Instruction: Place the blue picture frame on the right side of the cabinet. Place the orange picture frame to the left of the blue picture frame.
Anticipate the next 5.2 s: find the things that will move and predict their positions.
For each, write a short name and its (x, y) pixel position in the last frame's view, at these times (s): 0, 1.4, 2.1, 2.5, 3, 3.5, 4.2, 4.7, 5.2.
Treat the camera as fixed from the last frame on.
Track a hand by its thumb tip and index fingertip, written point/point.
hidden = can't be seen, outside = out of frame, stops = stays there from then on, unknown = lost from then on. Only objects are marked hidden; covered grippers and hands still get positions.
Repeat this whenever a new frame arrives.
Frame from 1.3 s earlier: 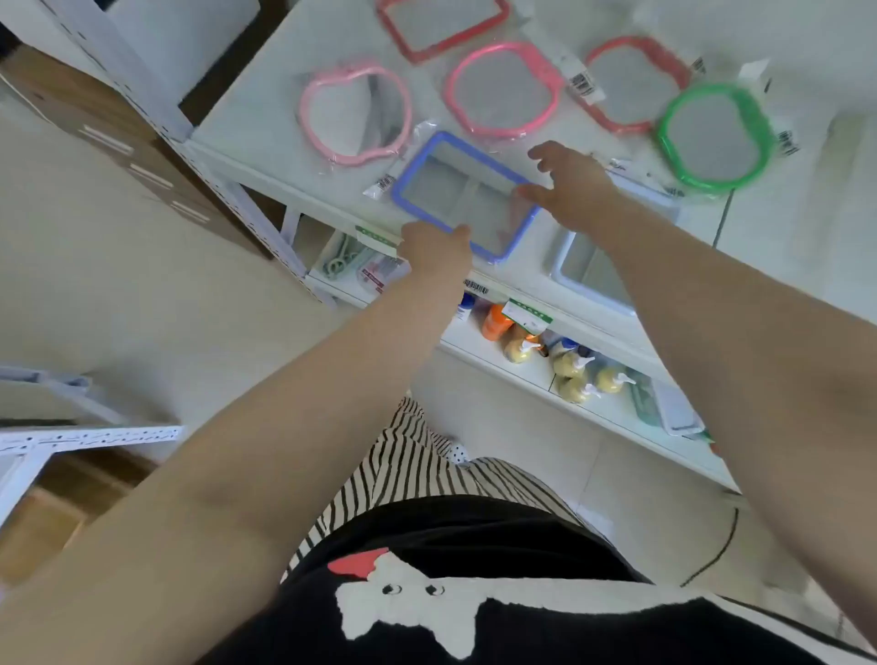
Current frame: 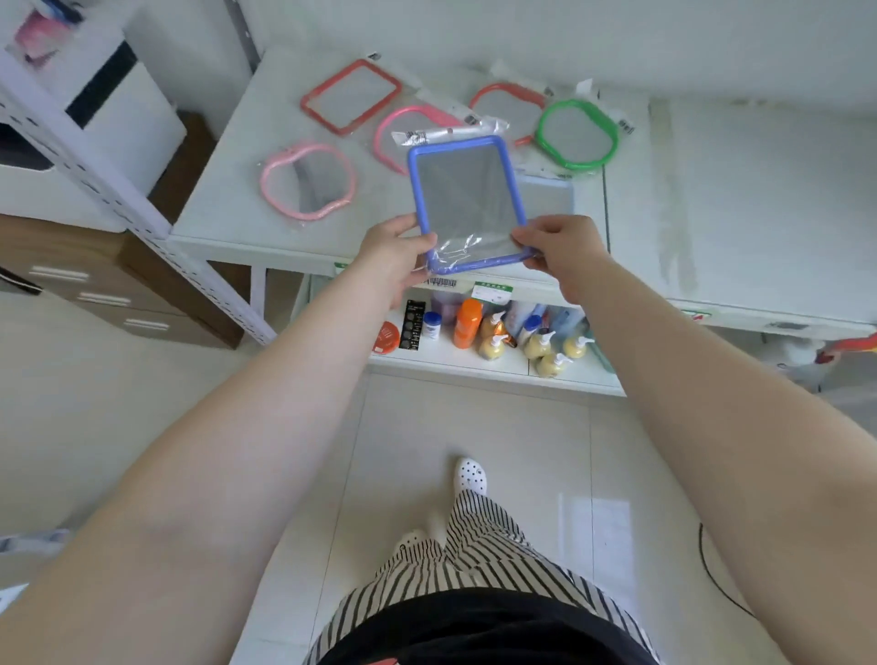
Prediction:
blue rectangular picture frame: (469, 203) outside outside outside outside outside outside outside outside
left hand: (436, 238)/(431, 218) outside outside outside outside outside outside/(871, 173) outside (865, 259)/(850, 226)
right hand: (512, 234)/(517, 235) outside outside outside outside outside outside outside outside

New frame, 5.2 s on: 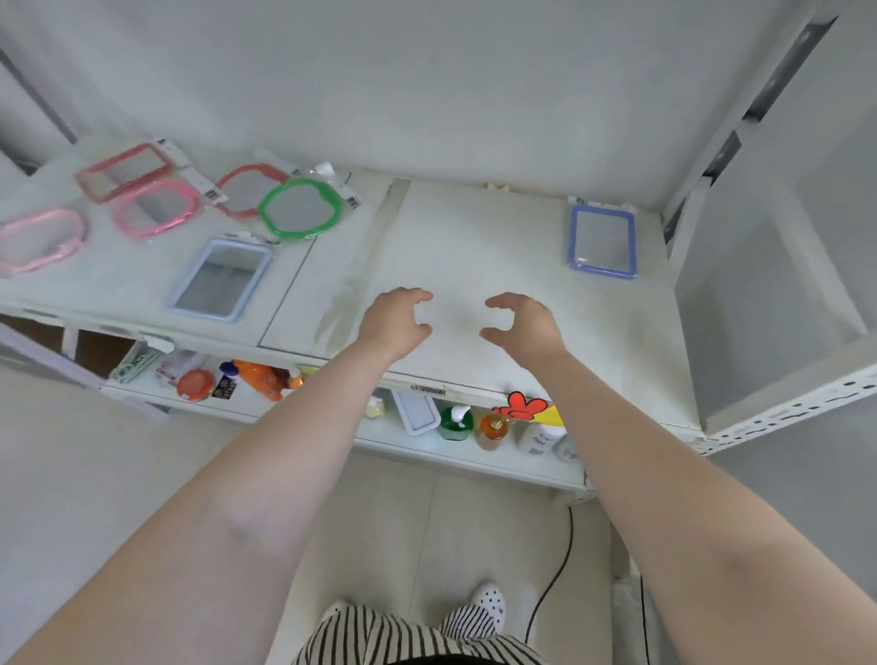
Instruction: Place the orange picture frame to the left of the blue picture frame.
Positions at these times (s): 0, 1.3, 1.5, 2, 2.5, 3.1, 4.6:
orange rectangular picture frame: (125, 171) (125, 171) (125, 171) (125, 171) (125, 171) (123, 174) (15, 247)
left hand: (426, 325)/(428, 294) (80, 301)/(94, 269) (83, 278)/(97, 249) outside/(18, 188) (29, 181)/(38, 164) (75, 174)/(78, 174) outside
right hand: (483, 330)/(487, 303) (161, 296)/(164, 271) (156, 273)/(162, 249) (69, 214)/(84, 194) (61, 190)/(81, 178) (91, 187)/(81, 182) outside

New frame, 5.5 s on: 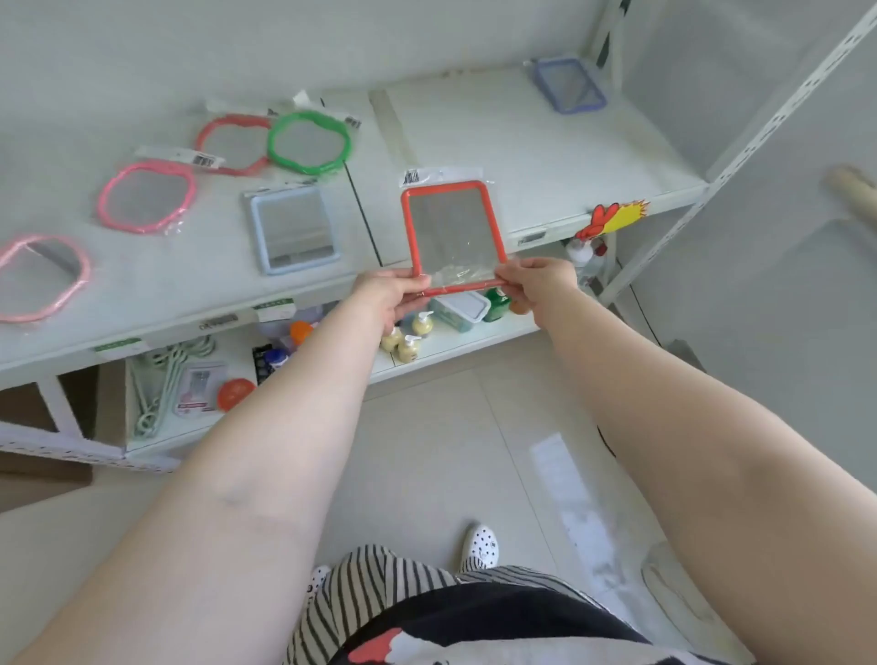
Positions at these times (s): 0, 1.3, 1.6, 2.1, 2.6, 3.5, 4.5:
orange rectangular picture frame: (455, 237) (596, 120) (574, 104) (535, 86) (519, 96) (524, 97) (535, 94)
left hand: (430, 284)/(424, 276) (593, 147)/(586, 142) (573, 126)/(561, 127) (532, 100)/(518, 102) (511, 106)/(501, 108) (542, 111)/(512, 98) (552, 105)/(516, 91)
right hand: (494, 269)/(505, 271) (641, 134)/(649, 130) (619, 113)/(627, 109) (576, 92)/(574, 93) (553, 99)/(557, 102) (591, 97)/(608, 101) (603, 90)/(623, 85)

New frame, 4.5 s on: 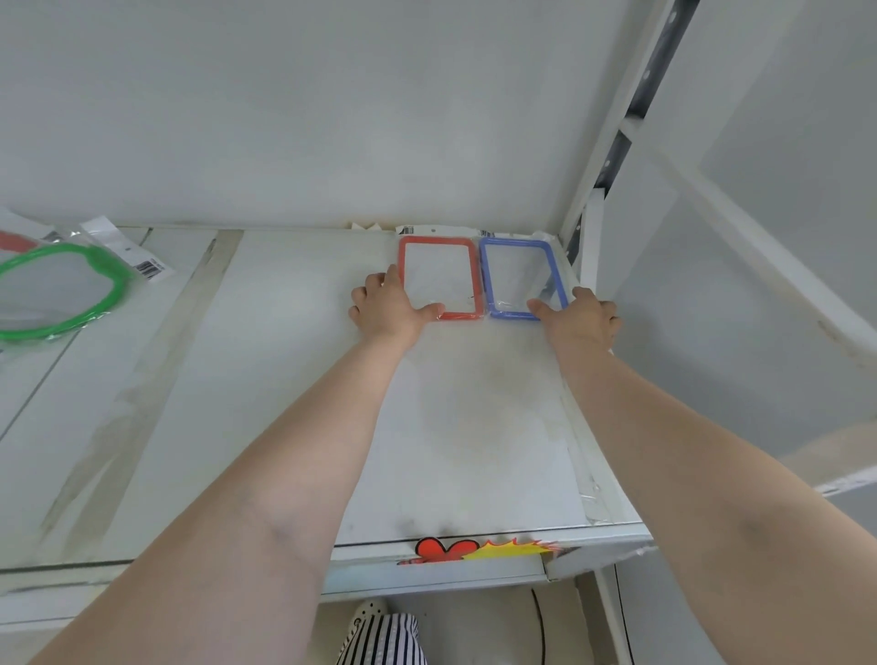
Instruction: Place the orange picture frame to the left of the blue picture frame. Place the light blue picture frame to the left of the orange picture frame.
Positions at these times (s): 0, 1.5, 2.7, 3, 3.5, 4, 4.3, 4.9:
light blue rectangular picture frame: outside outside outside outside outside outside (444, 597) (387, 380)
left hand: (440, 304)/(395, 272) outside outside outside outside outside outside/(340, 612) (316, 467)/(323, 405)
right hand: (534, 297)/(576, 294) outside outside outside outside outside outside (442, 461)/(454, 459)

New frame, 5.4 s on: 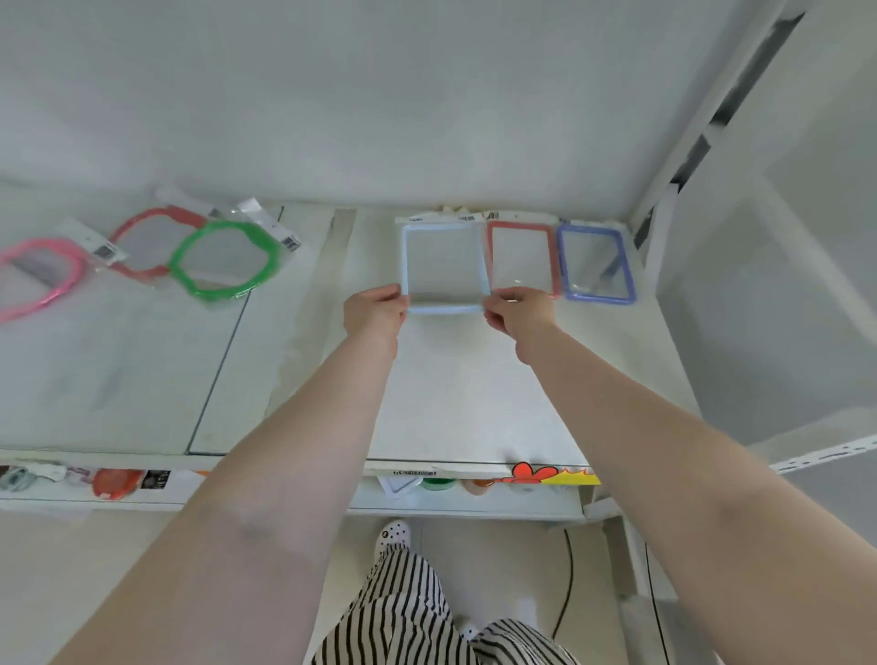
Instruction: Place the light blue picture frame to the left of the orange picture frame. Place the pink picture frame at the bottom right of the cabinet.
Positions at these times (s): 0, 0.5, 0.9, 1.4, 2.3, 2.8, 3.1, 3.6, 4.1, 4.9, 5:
left hand: (410, 301)/(400, 289) (411, 274)/(405, 265) (413, 273)/(400, 264) (432, 294)/(410, 259) (421, 287)/(403, 256) (280, 420)/(275, 373) (57, 571)/(73, 513) outside outside outside outside
right hand: (484, 303)/(488, 298) (477, 277)/(481, 278) (474, 276)/(483, 281) (475, 281)/(498, 276) (477, 288)/(496, 278) (364, 403)/(368, 365) (186, 518)/(181, 466) outside outside outside outside

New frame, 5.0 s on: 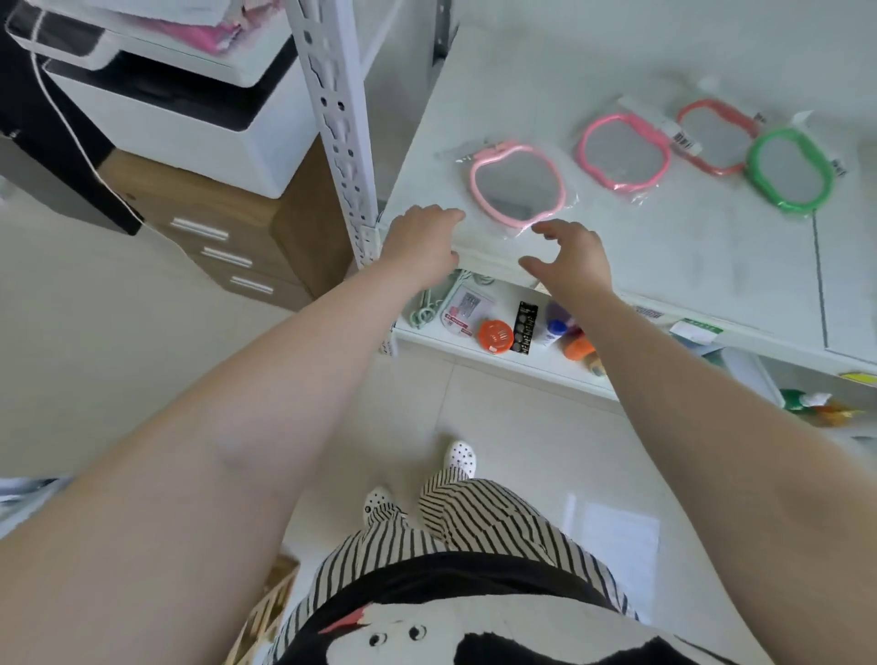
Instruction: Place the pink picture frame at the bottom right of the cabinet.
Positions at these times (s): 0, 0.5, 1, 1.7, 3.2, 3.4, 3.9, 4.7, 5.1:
light pink apple-shaped picture frame: (517, 185) (517, 185) (518, 191) (511, 183) outside outside outside outside outside
left hand: (448, 247)/(456, 212) (475, 191)/(458, 191) (494, 197)/(475, 198) (471, 177)/(470, 171) outside outside outside outside outside
right hand: (526, 256)/(536, 224) (540, 193)/(562, 164) (546, 208)/(566, 198) (544, 214)/(542, 219) outside outside outside outside outside

